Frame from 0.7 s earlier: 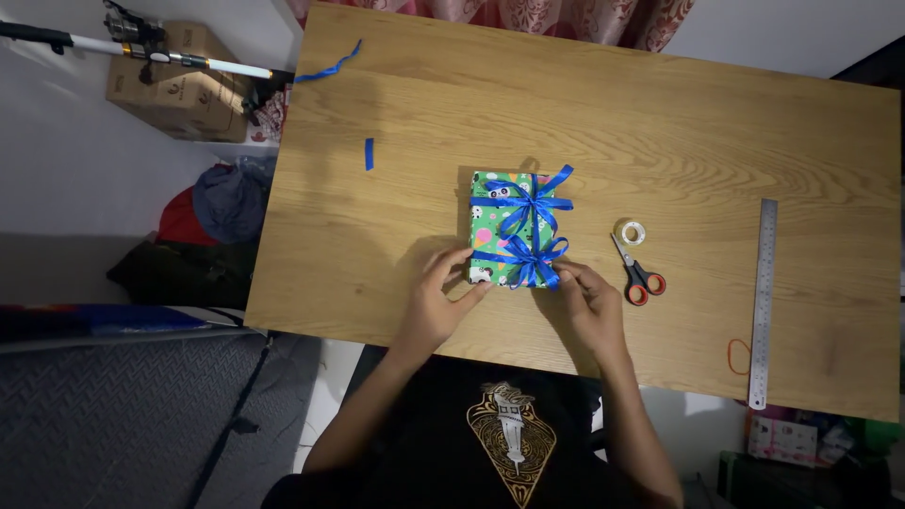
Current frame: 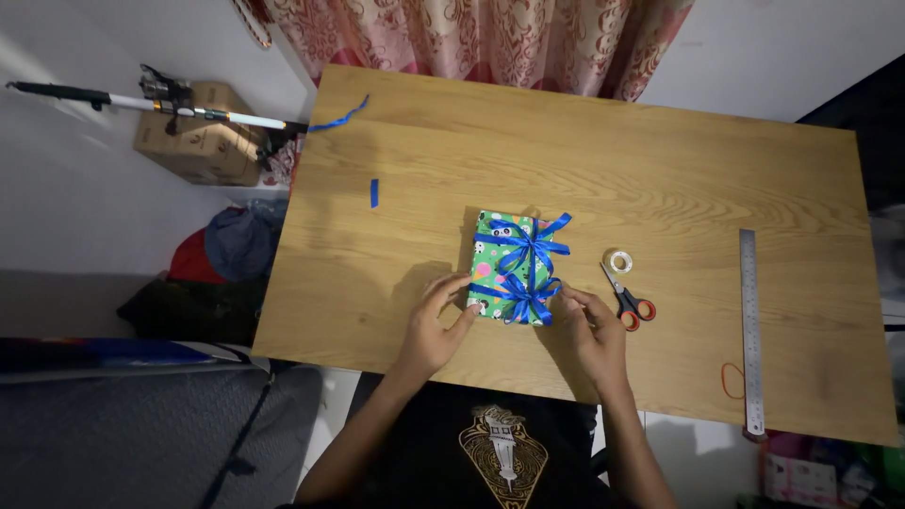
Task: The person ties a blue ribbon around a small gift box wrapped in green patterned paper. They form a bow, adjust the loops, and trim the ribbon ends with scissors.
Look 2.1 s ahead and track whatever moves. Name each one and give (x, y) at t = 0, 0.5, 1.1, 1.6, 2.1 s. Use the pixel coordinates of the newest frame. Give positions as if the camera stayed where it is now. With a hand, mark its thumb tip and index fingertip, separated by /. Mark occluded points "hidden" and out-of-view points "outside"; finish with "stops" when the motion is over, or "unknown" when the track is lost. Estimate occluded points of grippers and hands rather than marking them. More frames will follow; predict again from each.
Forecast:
left hand: (478, 305)/(469, 277) (489, 278)/(485, 243) (503, 286)/(491, 248) (501, 276)/(485, 238) (502, 272)/(491, 244)
right hand: (570, 303)/(564, 290) (579, 286)/(584, 258) (567, 310)/(563, 282) (583, 286)/(575, 266) (604, 283)/(602, 256)

